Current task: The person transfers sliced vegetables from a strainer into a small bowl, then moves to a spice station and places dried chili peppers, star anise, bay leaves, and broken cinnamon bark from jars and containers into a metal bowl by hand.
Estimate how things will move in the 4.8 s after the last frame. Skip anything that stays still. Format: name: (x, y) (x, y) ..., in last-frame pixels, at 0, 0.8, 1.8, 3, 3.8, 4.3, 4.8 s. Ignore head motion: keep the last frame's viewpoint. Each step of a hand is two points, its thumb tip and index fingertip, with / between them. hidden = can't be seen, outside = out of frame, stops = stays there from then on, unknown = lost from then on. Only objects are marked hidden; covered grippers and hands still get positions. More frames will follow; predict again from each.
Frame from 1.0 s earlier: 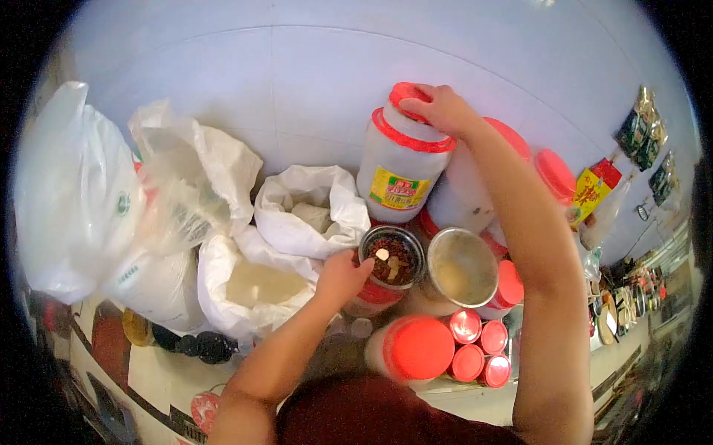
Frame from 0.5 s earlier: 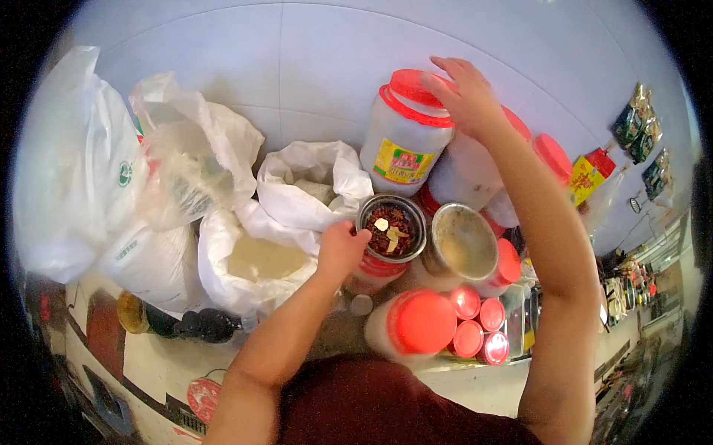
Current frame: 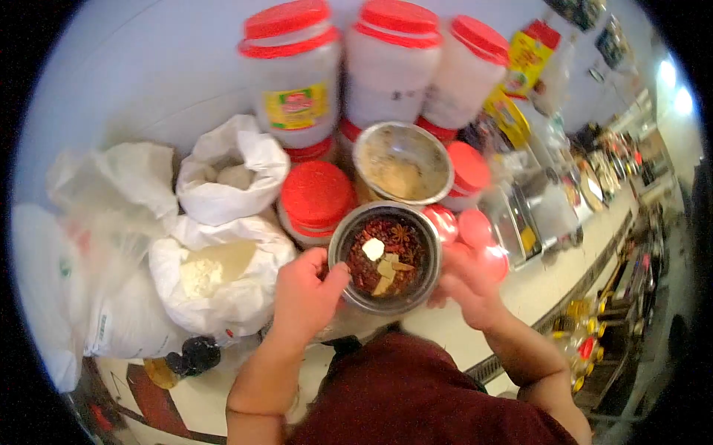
small metal bowl of dried spices: (385, 257) (573, 310) (634, 264) (624, 181) (622, 168) stops
left hand: (343, 267)/(341, 271) (578, 303)/(577, 304) (636, 256)/(635, 256) (628, 182)/(628, 182) (623, 210)/(621, 211) (622, 254)/(621, 257) (618, 249)/(617, 250)
right hand: (445, 279)/(437, 248) (591, 327)/(585, 321) (596, 330)/(593, 332) (643, 236)/(643, 236) (633, 224)/(632, 225) (624, 202)/(624, 203) (617, 211)/(616, 212)

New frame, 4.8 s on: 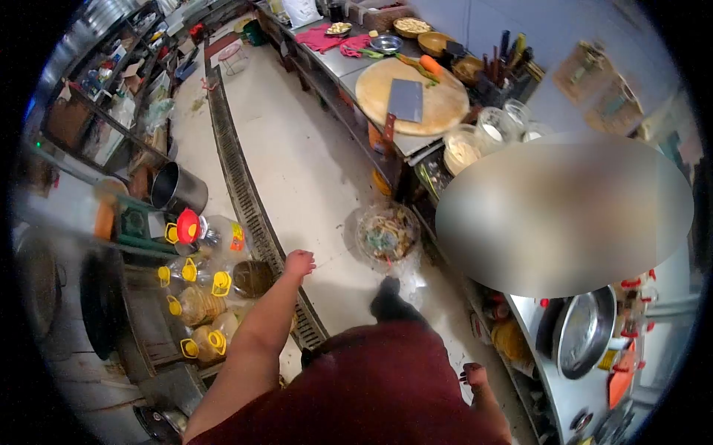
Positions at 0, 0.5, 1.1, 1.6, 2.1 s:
small bowl of pale yellow vegetable slices: (339, 29) (339, 29) (337, 28) (355, 21) (521, 260)
left hand: (310, 254)/(311, 255) (304, 74)/(304, 76) (333, 35)/(334, 38) (339, 28)/(340, 29) (500, 221)/(503, 222)
right hand: (464, 365)/(462, 366) (437, 280)/(436, 282) (374, 267)/(375, 274) (340, 284)/(336, 290) (338, 396)/(334, 393)

